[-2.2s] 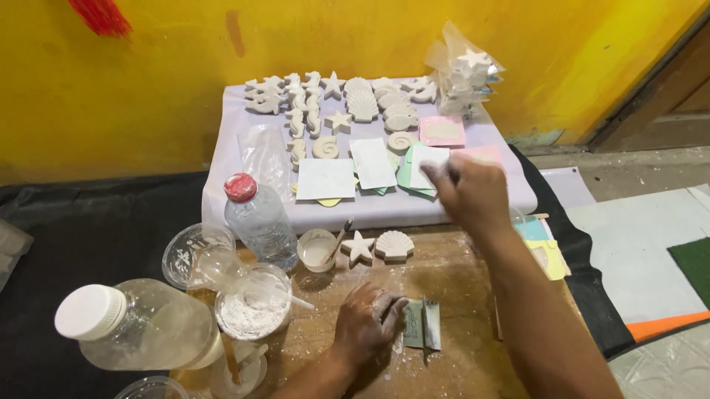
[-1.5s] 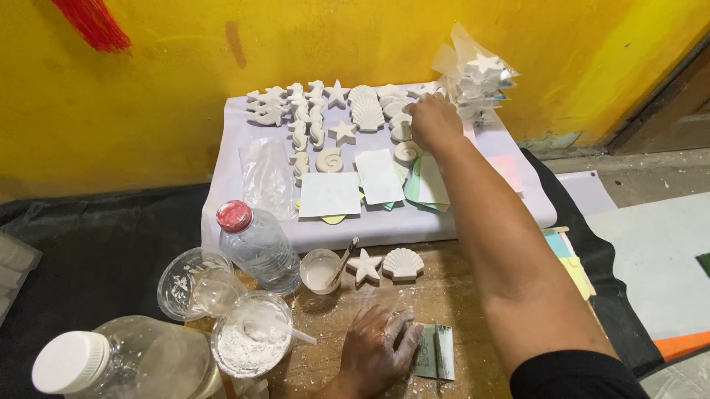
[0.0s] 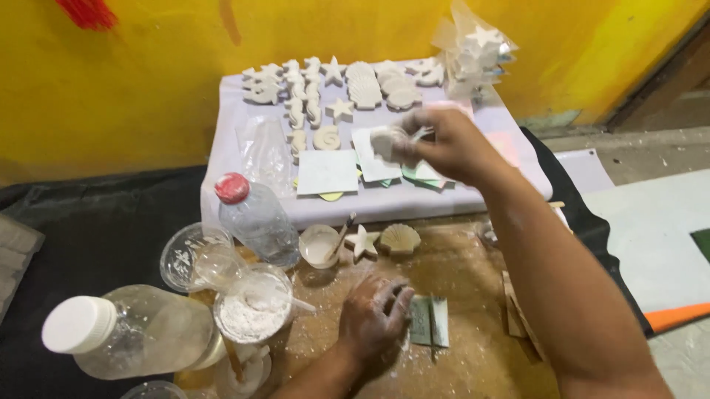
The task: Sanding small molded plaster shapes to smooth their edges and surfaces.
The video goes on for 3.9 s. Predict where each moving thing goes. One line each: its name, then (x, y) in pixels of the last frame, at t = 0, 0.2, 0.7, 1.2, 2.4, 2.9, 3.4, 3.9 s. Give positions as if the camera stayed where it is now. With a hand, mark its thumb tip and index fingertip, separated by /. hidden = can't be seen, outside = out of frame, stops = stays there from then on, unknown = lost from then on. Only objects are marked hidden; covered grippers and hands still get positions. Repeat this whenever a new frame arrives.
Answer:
white plaster fish: (393, 141) (413, 235) (430, 292) (411, 289) (416, 305) (420, 311) (405, 299) (401, 298)
left hand: (409, 293)/(407, 287) (399, 288)/(399, 267) (426, 314)/(407, 275) (402, 304)/(390, 275) (412, 321)/(402, 303) (418, 326)/(410, 308) (406, 317)/(397, 296) (406, 316)/(396, 295)
right hand: (394, 149)/(393, 144) (427, 233)/(417, 219) (448, 284)/(434, 265) (442, 310)/(429, 281) (450, 318)/(445, 299) (452, 329)/(446, 305) (448, 342)/(423, 314) (457, 321)/(437, 317)

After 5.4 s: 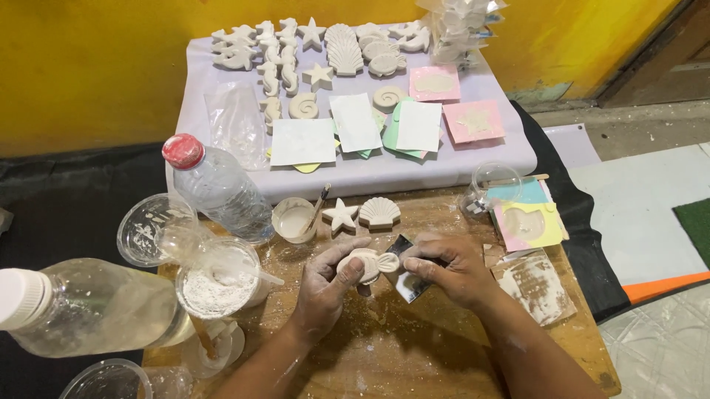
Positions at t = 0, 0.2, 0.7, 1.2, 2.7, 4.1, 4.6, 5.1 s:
folded green-black sandpaper: (408, 270) (408, 274) (410, 274) (412, 274) (411, 260) (411, 258) (416, 255) (411, 261)
left hand: (358, 263)/(368, 242) (357, 261)/(370, 240) (382, 289)/(376, 241) (388, 292)/(369, 250) (371, 275)/(367, 234) stops
right hand: (405, 265)/(397, 269) (402, 269)/(396, 273) (403, 267)/(403, 282) (402, 269)/(402, 281) (416, 260)/(414, 252) (420, 263)/(418, 251) (429, 255)/(422, 246) (422, 258)/(414, 251)

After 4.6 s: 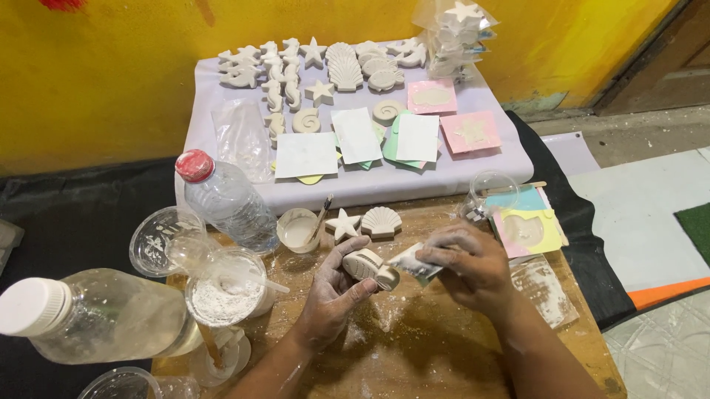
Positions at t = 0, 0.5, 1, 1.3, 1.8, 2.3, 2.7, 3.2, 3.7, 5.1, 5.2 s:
white plaster fish: (368, 267) (369, 270) (369, 270) (370, 270) (372, 274) (378, 281) (379, 284) (376, 275) (371, 270) (373, 266) (376, 268)
folded green-black sandpaper: (416, 263) (411, 269) (414, 260) (415, 261) (427, 255) (413, 269) (417, 266) (414, 274) (423, 260) (434, 234) (435, 235)
left hand: (373, 284)/(368, 242) (373, 285)/(369, 242) (372, 285)/(368, 244) (372, 286)/(369, 244) (373, 288)/(372, 244) (381, 290)/(385, 250) (378, 294)/(386, 250) (377, 286)/(378, 250) (374, 281)/(371, 245) (378, 281)/(367, 250) (381, 284)/(370, 254)
right hand: (429, 263)/(422, 255) (422, 267)/(414, 259) (425, 263)/(419, 251) (424, 264)/(417, 255) (430, 257)/(426, 244) (417, 267)/(414, 269) (419, 265)/(417, 270) (420, 270)/(416, 263) (435, 254)/(427, 249) (433, 249)/(434, 234) (425, 251)/(430, 234)

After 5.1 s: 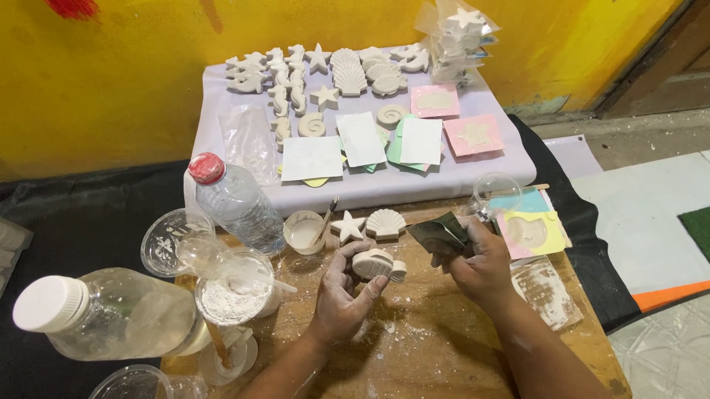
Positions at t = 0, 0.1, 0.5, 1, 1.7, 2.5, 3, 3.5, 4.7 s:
white plaster fish: (378, 265) (381, 267) (385, 272) (385, 280) (387, 283) (391, 282) (390, 280) (391, 288) (375, 273)
folded green-black sandpaper: (438, 234) (439, 234) (426, 242) (421, 240) (407, 245) (413, 247) (415, 247) (415, 250) (420, 264)
left hand: (384, 279)/(373, 249) (386, 283)/(375, 253) (391, 287)/(386, 267) (390, 289)/(387, 273) (404, 304)/(396, 286) (398, 304)/(388, 274) (397, 296)/(390, 272) (397, 299)/(386, 278) (383, 289)/(366, 266)
right hand: (437, 248)/(438, 233) (429, 250)/(434, 234) (423, 261)/(426, 254) (420, 252)/(417, 227) (401, 287)/(397, 266) (408, 282)/(409, 267) (412, 271)/(407, 272) (410, 266)/(415, 282) (416, 277)/(431, 271)

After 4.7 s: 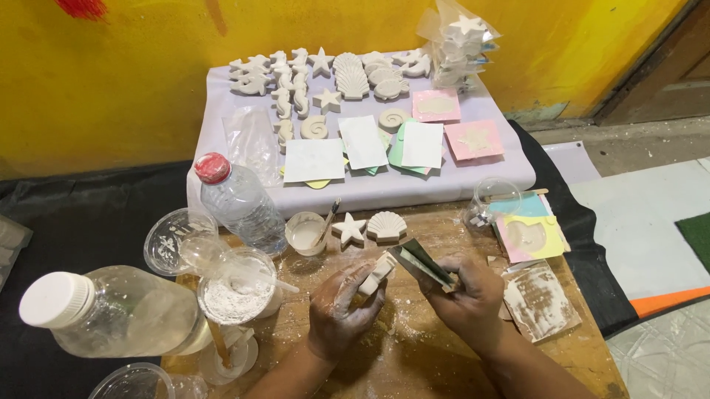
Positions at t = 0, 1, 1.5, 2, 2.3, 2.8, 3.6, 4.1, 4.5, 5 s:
white plaster fish: (377, 274) (391, 283) (383, 278) (383, 279) (388, 283) (396, 288) (384, 281) (397, 289) (383, 279) (383, 277)
folded green-black sandpaper: (422, 265) (438, 252) (420, 276) (417, 277) (415, 278) (432, 249) (419, 274) (430, 254) (424, 269) (421, 278)
left hand: (385, 290)/(368, 267) (392, 300)/(375, 276) (391, 293)/(377, 272) (392, 293)/(377, 273) (392, 298)/(380, 274) (398, 305)/(386, 283) (390, 296)/(375, 280) (398, 302)/(395, 300) (389, 294)/(373, 274) (389, 292)/(376, 272)
right hand: (418, 278)/(433, 273) (427, 262)/(440, 264) (414, 291)/(424, 283) (413, 284)/(422, 289) (415, 280)/(421, 285) (427, 260)/(431, 260) (415, 279)/(420, 281) (425, 260)/(434, 264) (416, 279)/(426, 277) (415, 283)/(424, 286)

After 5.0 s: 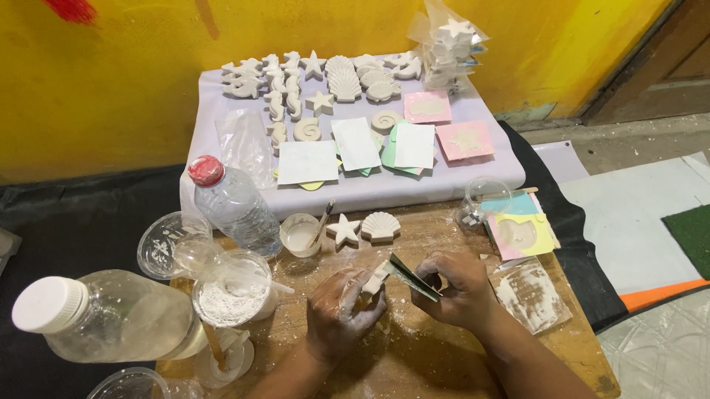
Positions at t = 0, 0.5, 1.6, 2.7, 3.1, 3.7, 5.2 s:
white plaster fish: (377, 277) (383, 283) (372, 271) (375, 271) (371, 272) stops
folded green-black sandpaper: (414, 277) (409, 273) (436, 226) (398, 294) (402, 287) (416, 246) (401, 277)
left hand: (383, 291)/(370, 272) (389, 300)/(369, 283) (374, 286)/(366, 278) (363, 281)/(370, 252) (359, 278)/(368, 251) (348, 270)/(358, 250) (351, 275)/(359, 251)
right hand: (409, 282)/(417, 285) (410, 275)/(414, 279) (433, 235)/(437, 237) (396, 289)/(400, 285) (402, 284)/(404, 277) (424, 246)/(448, 195) (408, 267)/(406, 282)

